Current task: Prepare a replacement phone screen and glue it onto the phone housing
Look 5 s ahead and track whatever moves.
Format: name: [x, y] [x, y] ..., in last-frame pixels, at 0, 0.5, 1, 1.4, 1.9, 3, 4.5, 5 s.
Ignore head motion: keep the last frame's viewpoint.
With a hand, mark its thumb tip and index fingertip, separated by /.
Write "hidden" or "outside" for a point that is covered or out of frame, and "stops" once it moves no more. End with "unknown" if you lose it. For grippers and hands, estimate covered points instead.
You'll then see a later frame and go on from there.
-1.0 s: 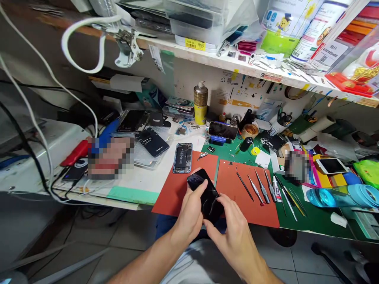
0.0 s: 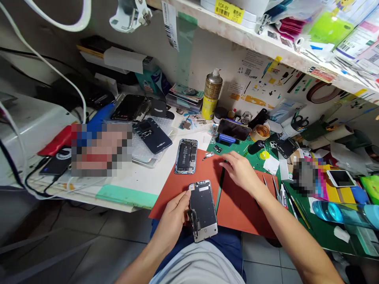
replacement phone screen: [203, 210] [202, 209] [208, 210] [216, 221] [219, 223] [214, 216] [205, 204] [204, 202]
small earpiece flex cable part: [208, 156] [208, 156] [211, 180] [218, 197] [221, 198] [216, 191] [208, 184] [208, 182]
left hand: [195, 190]/[200, 195] [192, 190]/[196, 201] [195, 190]/[201, 193] [207, 201]/[209, 203] [212, 204]/[211, 207] [195, 199]/[198, 192] [205, 202]/[206, 186] [196, 198]/[203, 188]
right hand: [223, 162]/[219, 163] [208, 152]/[210, 149] [215, 172]/[221, 180] [224, 194]/[227, 204] [227, 194]/[229, 202] [223, 203]/[224, 217] [213, 177]/[216, 186] [222, 176]/[223, 187]

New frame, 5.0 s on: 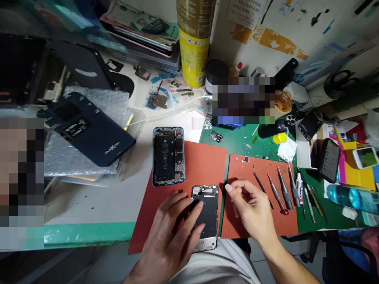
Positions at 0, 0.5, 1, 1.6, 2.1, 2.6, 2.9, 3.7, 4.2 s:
silver screwdriver with red cap: [277, 195] [277, 195] [277, 195] [273, 205] [250, 171] [246, 170] [236, 194] [231, 201] [232, 204]
right hand: [228, 185]/[228, 194] [292, 204]/[284, 201] [284, 200]/[280, 198] [263, 202]/[268, 206] [245, 172]/[254, 167] [245, 170]/[253, 167] [242, 188]/[250, 182] [234, 192]/[241, 189] [234, 196]/[244, 191]

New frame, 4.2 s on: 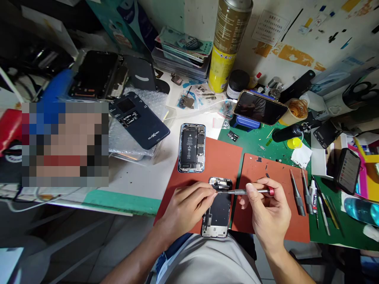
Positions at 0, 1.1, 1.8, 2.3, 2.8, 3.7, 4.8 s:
silver screwdriver with red cap: [246, 192] [247, 193] [247, 193] [265, 199] [261, 197] [259, 196] [240, 189]
left hand: [211, 193]/[216, 197] [214, 194]/[217, 197] [216, 194]/[217, 196] [219, 200]/[224, 192] [223, 203]/[228, 188] [223, 203]/[228, 188] [224, 206]/[224, 192]
right hand: [249, 185]/[258, 183] [247, 193]/[254, 185] [248, 191]/[255, 185] [263, 202]/[275, 194] [257, 200]/[266, 190] [255, 197]/[261, 187] [242, 195]/[235, 188]

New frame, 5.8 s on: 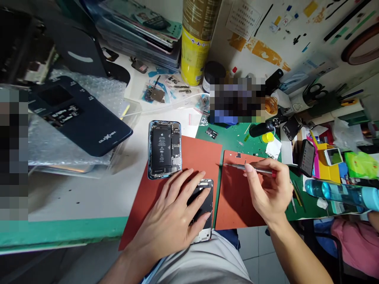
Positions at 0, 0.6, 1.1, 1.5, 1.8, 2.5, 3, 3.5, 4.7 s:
silver screwdriver with red cap: [246, 168] [240, 162] [227, 189] [228, 191] [228, 192] [229, 194] [236, 186] [231, 185] [219, 185]
left hand: [205, 208]/[209, 190] [186, 197]/[193, 196] [190, 198]/[194, 199] [186, 199]/[196, 200] [185, 199]/[195, 200] [194, 200]/[196, 197] [203, 207]/[207, 193] [204, 207]/[208, 190] [201, 210]/[204, 197]
right hand: [247, 169]/[258, 165] [242, 160]/[251, 161] [228, 185]/[235, 183] [229, 189]/[238, 186] [227, 189]/[237, 185] [229, 197]/[237, 189] [236, 187]/[238, 179] [231, 185]/[231, 181] [223, 190]/[216, 191]

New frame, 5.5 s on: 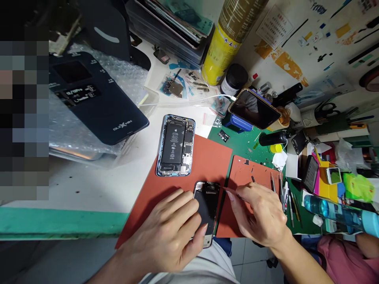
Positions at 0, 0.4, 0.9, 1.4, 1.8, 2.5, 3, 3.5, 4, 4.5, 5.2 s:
silver screwdriver with red cap: [233, 192] [247, 165] [236, 189] [239, 200] [239, 205] [240, 206] [237, 202] [233, 200] [231, 199] [222, 200] [221, 200]
left hand: [199, 222]/[195, 231] [197, 209]/[202, 210] [198, 199]/[203, 192] [198, 205]/[204, 207] [200, 206]/[205, 206] [206, 209]/[205, 204] [197, 223]/[197, 222] [199, 222]/[197, 223] [199, 223]/[197, 224] [200, 223]/[197, 228] [200, 223]/[198, 224]
right hand: [236, 196]/[231, 198] [247, 164]/[255, 164] [241, 184]/[246, 186] [243, 198]/[251, 198] [239, 208]/[250, 204] [240, 211]/[250, 204] [236, 206]/[237, 204] [232, 206]/[230, 204] [231, 203]/[226, 203] [222, 202]/[212, 207] [221, 201]/[210, 199]

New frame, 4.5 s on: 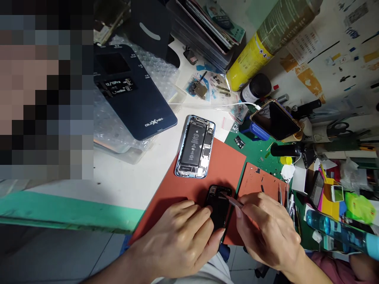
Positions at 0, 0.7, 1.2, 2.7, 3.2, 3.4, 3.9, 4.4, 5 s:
replacement phone screen: [217, 215] [216, 215] [217, 216] [226, 223] [227, 224] [228, 224] [230, 225] [231, 227] [225, 225]
small earpiece flex cable part: [222, 192] [221, 191] [222, 191] [233, 193] [234, 194] [235, 194] [236, 195] [237, 195] [230, 193]
silver screwdriver with red cap: [242, 207] [242, 207] [242, 205] [248, 202] [248, 205] stops
dark grey screwdriver: [279, 193] [279, 193] [279, 193] [279, 193] [279, 193] [279, 199] [322, 223] [303, 192] [274, 175]
left hand: [218, 228]/[211, 232] [218, 228]/[213, 228] [217, 229]/[214, 227] [214, 219]/[216, 223] unknown
right hand: [243, 210]/[236, 213] [242, 208]/[236, 206] [240, 207]/[236, 208] [261, 214]/[256, 210] [284, 209]/[281, 207] [292, 212]/[287, 209] [320, 228]/[318, 221] [298, 189]/[313, 187] [271, 174]/[285, 173]

